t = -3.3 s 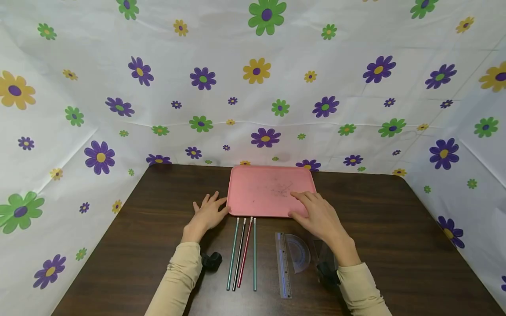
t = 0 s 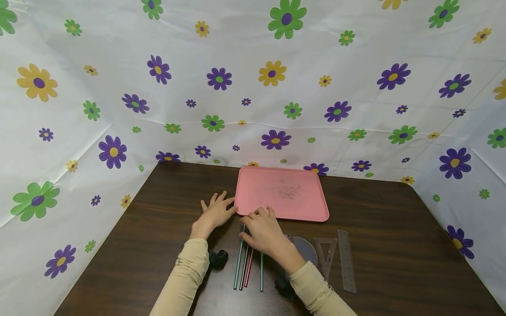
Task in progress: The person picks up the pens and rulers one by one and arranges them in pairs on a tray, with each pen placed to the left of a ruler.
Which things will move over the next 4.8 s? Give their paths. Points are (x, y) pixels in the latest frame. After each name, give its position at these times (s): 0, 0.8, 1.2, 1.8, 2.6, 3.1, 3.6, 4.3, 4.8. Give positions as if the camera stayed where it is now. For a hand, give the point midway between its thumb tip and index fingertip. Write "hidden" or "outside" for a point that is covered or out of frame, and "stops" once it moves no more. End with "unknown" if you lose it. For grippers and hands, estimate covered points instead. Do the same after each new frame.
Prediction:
teal pencil: (240, 253) (239, 253) (237, 251) (239, 253) (238, 252) (244, 243) (251, 229) (253, 211) (251, 205)
right hand: (243, 230) (241, 236) (241, 238) (240, 234) (240, 231) (243, 222) (249, 207) (253, 192) (252, 187)

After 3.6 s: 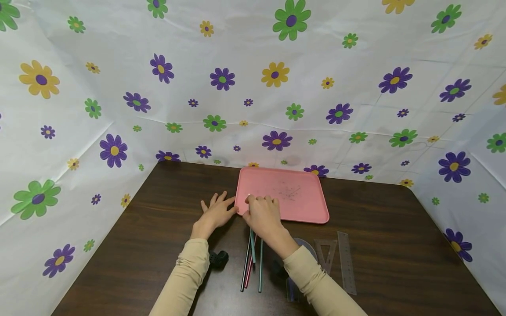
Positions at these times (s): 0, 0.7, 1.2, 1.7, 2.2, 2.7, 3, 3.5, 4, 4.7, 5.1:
teal pencil: (251, 230) (254, 212) (252, 205) (250, 203) (251, 200) (252, 197) (249, 195) (247, 195) stops
right hand: (250, 208) (254, 193) (252, 188) (252, 186) (253, 184) (253, 181) (253, 181) (248, 184) (247, 182) stops

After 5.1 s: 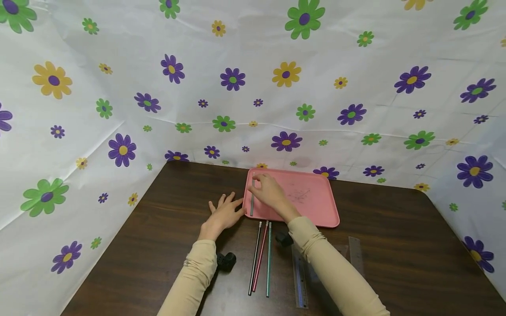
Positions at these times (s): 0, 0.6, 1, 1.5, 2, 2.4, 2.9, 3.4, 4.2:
right hand: (253, 182) (258, 189) (262, 195) (267, 204) (276, 215) (285, 225) (292, 237) (297, 249) (298, 259)

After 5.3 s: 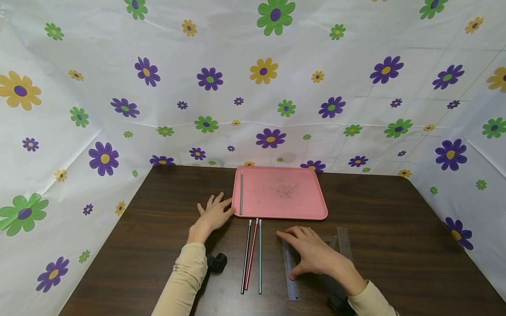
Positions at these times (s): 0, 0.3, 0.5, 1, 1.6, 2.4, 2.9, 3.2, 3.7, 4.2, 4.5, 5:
clear ruler with blue stripe: (290, 266) (290, 266) (290, 266) (289, 267) (287, 267) (282, 248) (277, 241) (274, 235) (270, 225) (267, 217) (265, 212) (264, 205)
right hand: (286, 255) (285, 254) (285, 254) (284, 251) (281, 246) (281, 226) (278, 219) (278, 212) (274, 204) (270, 197) (269, 195) (268, 191)

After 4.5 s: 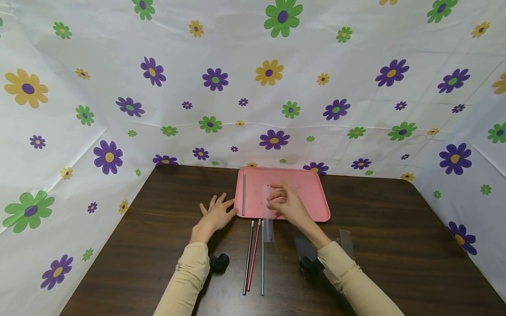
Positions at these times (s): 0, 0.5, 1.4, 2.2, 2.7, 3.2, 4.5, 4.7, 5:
clear ruler with blue stripe: (268, 213) (267, 206) (258, 201) (252, 196) stops
right hand: (272, 196) (271, 192) (264, 191) (258, 191) (258, 192) (255, 195) (250, 198) (250, 201) (249, 205)

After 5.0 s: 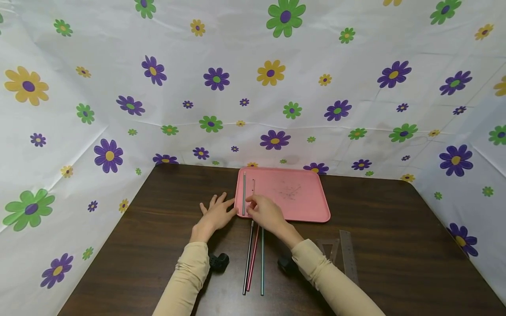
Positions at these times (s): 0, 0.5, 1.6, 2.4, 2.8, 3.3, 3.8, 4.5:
right hand: (249, 206) (250, 222) (246, 244) (245, 251) (246, 251) (245, 251) (246, 249) (248, 241)

